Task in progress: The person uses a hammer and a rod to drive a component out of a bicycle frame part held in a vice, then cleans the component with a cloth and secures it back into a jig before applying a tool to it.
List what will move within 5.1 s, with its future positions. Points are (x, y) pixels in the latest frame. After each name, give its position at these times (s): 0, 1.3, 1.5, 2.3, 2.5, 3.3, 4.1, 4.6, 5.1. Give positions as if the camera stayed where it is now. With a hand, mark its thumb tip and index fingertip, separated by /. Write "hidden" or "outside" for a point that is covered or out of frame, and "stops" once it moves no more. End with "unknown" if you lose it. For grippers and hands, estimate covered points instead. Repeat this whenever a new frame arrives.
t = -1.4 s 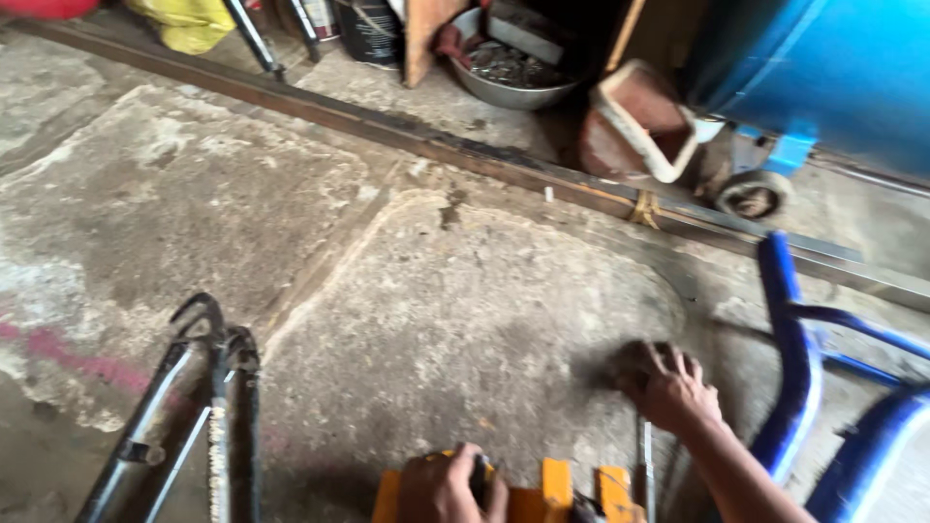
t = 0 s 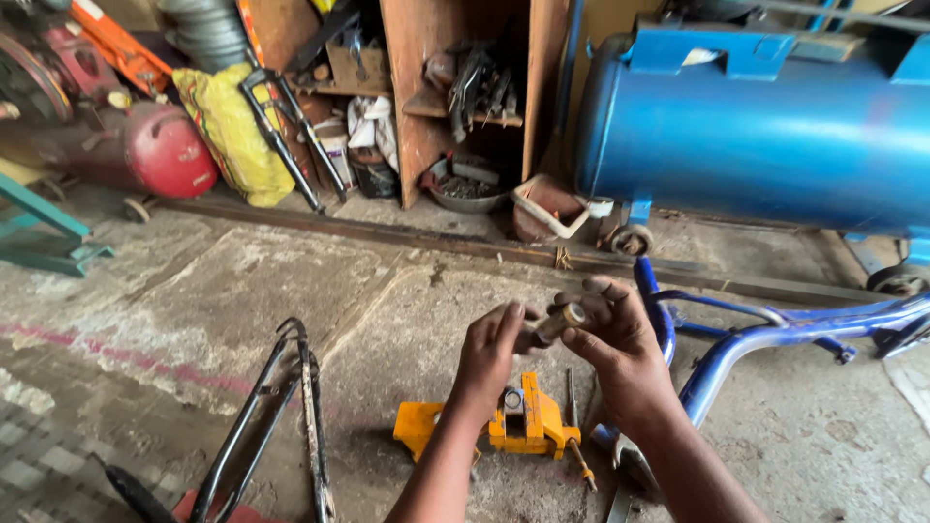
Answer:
orange bench vice: (501, 423) (501, 423) (501, 423) (492, 429) (497, 437) (501, 428) (485, 448) (471, 438) (486, 429)
small silver metal bushing: (559, 321) (565, 310) (516, 299) (490, 356) (486, 363) (484, 365) (469, 367) (447, 358) (459, 361)
left hand: (520, 314)/(535, 327) (573, 326)/(565, 301) (527, 300)/(529, 287) (493, 352)/(473, 349) (495, 361)/(490, 363) (496, 363)/(487, 361) (485, 365)/(478, 369) (463, 354)/(460, 359) (471, 350)/(462, 354)
right hand: (572, 334)/(586, 288) (598, 338)/(591, 305) (597, 339)/(588, 321) (572, 409)/(582, 411) (578, 429)/(592, 415) (596, 395)/(591, 386) (564, 392)/(571, 397) (542, 342)/(545, 356) (588, 373)/(578, 397)

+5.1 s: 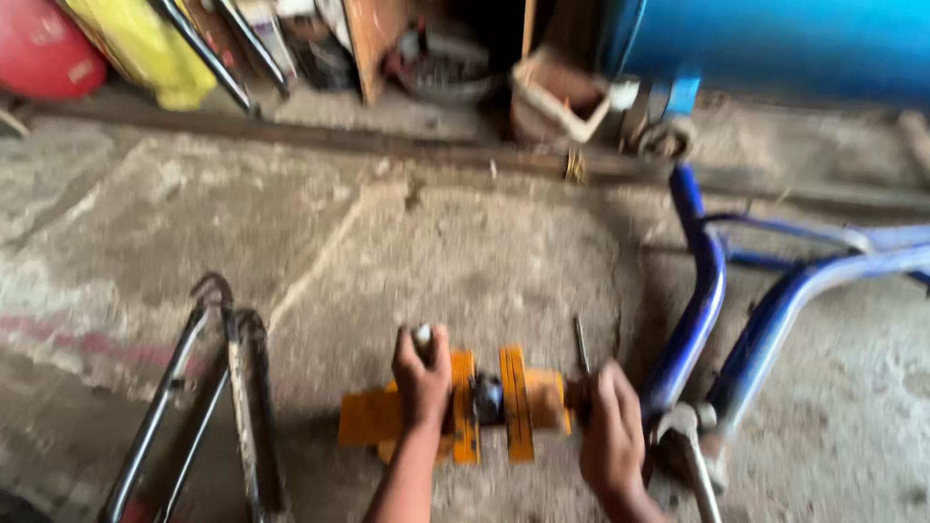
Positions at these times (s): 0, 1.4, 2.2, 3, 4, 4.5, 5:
orange bench vice: (462, 408) (449, 435) (447, 439) (430, 435) (442, 415) (440, 424) (410, 402)
small silver metal bushing: (423, 337) (413, 376) (417, 387) (396, 384) (405, 377) (397, 420) (401, 431)
short blue tube piece: (487, 397) (487, 397) (487, 397) (487, 397) (487, 397) (500, 423) (517, 458)
left hand: (438, 323)/(428, 326) (442, 370)/(430, 373) (443, 379)/(425, 389) (423, 376)/(410, 376) (433, 364)/(420, 378) (422, 401)/(413, 413) (427, 422)/(409, 415)
right hand: (606, 374)/(588, 404) (571, 393)/(566, 386) outside (543, 403)/(539, 406) (568, 425)/(573, 412) outside (486, 506)/(505, 444)

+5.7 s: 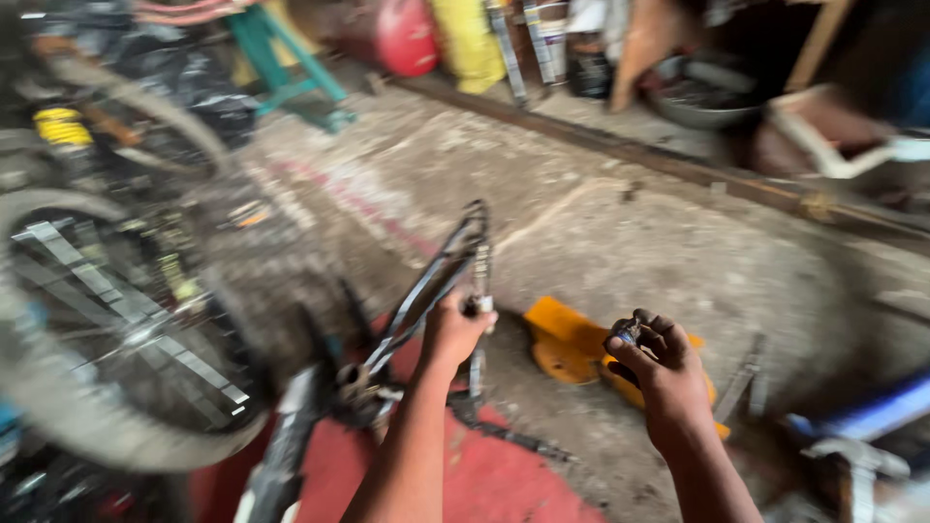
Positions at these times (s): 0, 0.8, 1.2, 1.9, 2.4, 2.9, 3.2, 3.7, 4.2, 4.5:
small silver metal bushing: (478, 305) hidden hidden (411, 372) (411, 372) (411, 372) (411, 372) hidden hidden hidden
short blue tube piece: (632, 337) (612, 341) (645, 344) (613, 270) (649, 279) (659, 286) (682, 313) (704, 378) (703, 412) (687, 333)
left hand: (492, 316)/(481, 301) (541, 313)/(534, 319) (620, 330)/(613, 331) (581, 427)/(571, 441) (580, 434)/(571, 447) (575, 436)/(569, 447) (576, 438)/(571, 447) (607, 447)/(606, 455) (661, 469)/(662, 418) (641, 440)/(635, 363)
right hand: (617, 342)/(633, 317) (578, 351)/(603, 322) (608, 343)/(643, 314) (616, 267)/(633, 234) (642, 271)/(672, 252) (661, 262)/(668, 266) (672, 290)/(680, 300) (679, 359)/(724, 355) (626, 497)/(696, 423) (603, 522)/(725, 415)

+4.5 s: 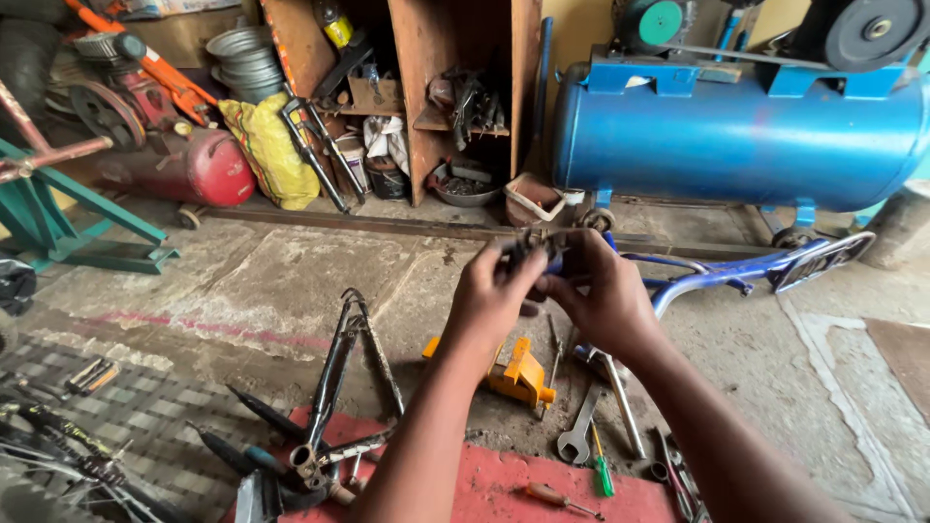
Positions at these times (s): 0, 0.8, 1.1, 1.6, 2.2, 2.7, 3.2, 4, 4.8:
short blue tube piece: (538, 257) (521, 251) (524, 251) (530, 253) (540, 226) (547, 237) (548, 234) (544, 236) (522, 246)
left hand: (540, 262)/(527, 258) (506, 254)/(508, 229) (500, 249)/(511, 238) (511, 237)/(528, 238) (550, 236)/(553, 222) (511, 216)/(556, 259) (566, 257)/(553, 220) (562, 267)/(536, 207) (524, 246)/(531, 220)
right hand: (540, 292)/(557, 245) (528, 286)/(543, 256) (540, 282)/(552, 259) (553, 277)/(566, 241) (565, 248)/(562, 218) (572, 240)/(565, 232) (575, 235)/(573, 219) (567, 238)/(562, 217) (547, 263)/(552, 243)

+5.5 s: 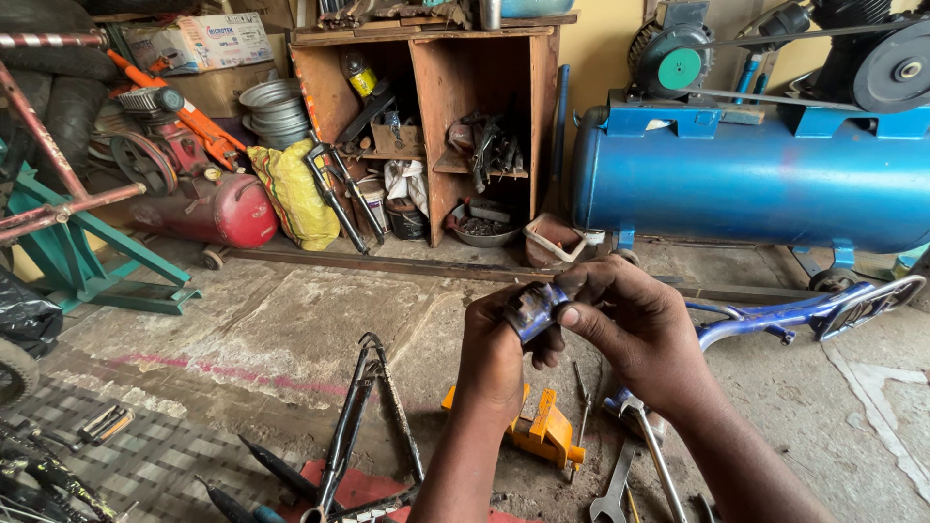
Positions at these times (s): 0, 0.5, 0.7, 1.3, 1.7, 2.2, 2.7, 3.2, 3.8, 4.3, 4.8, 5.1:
orange bench vice: (526, 427) (526, 427) (526, 427) (526, 427) (526, 427) (506, 374) (513, 380) (521, 388) (494, 362) (476, 318) (472, 308) (469, 304)
short blue tube piece: (535, 309) (540, 311) (540, 313) (553, 294) (619, 255) (613, 342) (609, 400) (600, 371) (543, 338) (548, 338) (510, 296) (502, 294)
large flat open-end wrench: (615, 487) (615, 487) (615, 487) (615, 487) (615, 487) (615, 487) (615, 487) (615, 487) (615, 487) (615, 487) (615, 487) (625, 462)
left hand: (534, 298)/(555, 303) (546, 302)/(546, 287) (548, 305)/(547, 286) (553, 300)/(545, 273) (549, 347)/(544, 336) (542, 393)/(536, 404) (534, 377)/(533, 386) (515, 369)/(492, 374) (552, 391)/(527, 352) (534, 316)/(503, 309) (523, 297)/(503, 303) (517, 296)/(499, 306)
right hand: (564, 317)/(563, 297) (569, 322)/(566, 291) (572, 326)/(570, 296) (573, 307)/(568, 274) (632, 267)/(624, 259) (591, 356)/(595, 367) (593, 382)/(591, 394) (588, 359)/(587, 367) (530, 320)/(532, 332) (547, 336)/(551, 328) (524, 322)/(527, 305) (559, 424)/(577, 398)

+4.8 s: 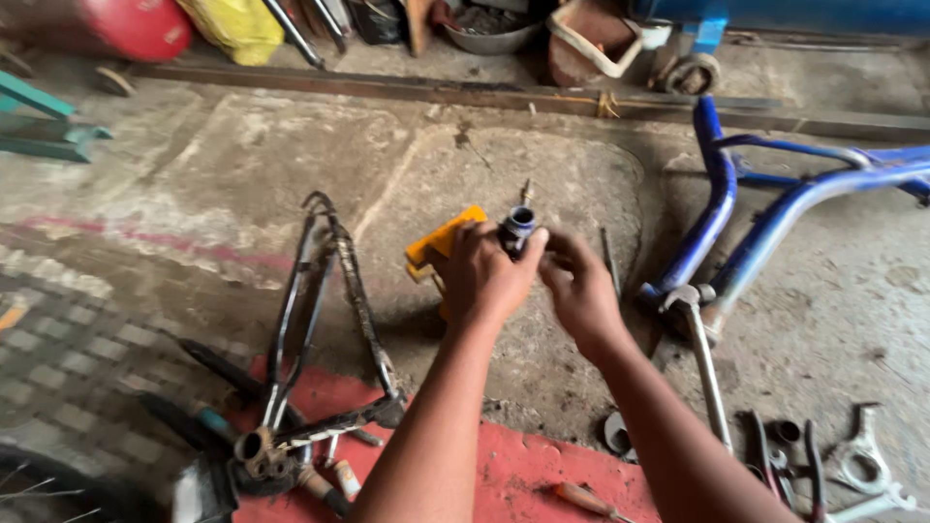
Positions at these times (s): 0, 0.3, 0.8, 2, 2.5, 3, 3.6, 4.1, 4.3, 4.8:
orange bench vice: (453, 259) (448, 257) (448, 261) (442, 269) (445, 276) (444, 283) (428, 256) (460, 249) (461, 260) (543, 329)
short blue tube piece: (517, 230) (506, 235) (500, 232) (484, 241) (479, 247) (478, 254) (472, 251) (510, 247) (521, 254) (625, 312)
steel claw hammer: (703, 363) (703, 363) (737, 376) (731, 371) (733, 392) (814, 447) (879, 431) stops
large flat open-end wrench: (622, 429) (654, 415) (715, 388) outside stops
green-handled screwdriver: (669, 488) (669, 488) (794, 522) (869, 491) stops
thin steel rod: (609, 261) (609, 261) (609, 261) (609, 261) (609, 261) (609, 261) (609, 261) (681, 344) (769, 414) (769, 414)
red-handled pliers: (788, 468) (788, 468) (843, 518) outside outside outside hidden hidden hidden hidden
left hand: (541, 237)/(505, 240) (534, 241)/(500, 253) (528, 244)/(496, 252) (519, 250)/(488, 260) (514, 255)/(486, 262) (515, 262)/(485, 272) (504, 251)/(472, 248) (542, 250)/(512, 248) (551, 258)/(513, 260) (530, 329)/(492, 306)
right hand: (541, 273)/(545, 240) (583, 391)/(609, 354) (724, 455)/(704, 395) (718, 484)/(698, 433) (774, 403)/(764, 372) (907, 501)/(907, 486) (620, 297)/(614, 266) (721, 375)/(720, 380) (686, 330)/(686, 327) (586, 306)/(590, 323)

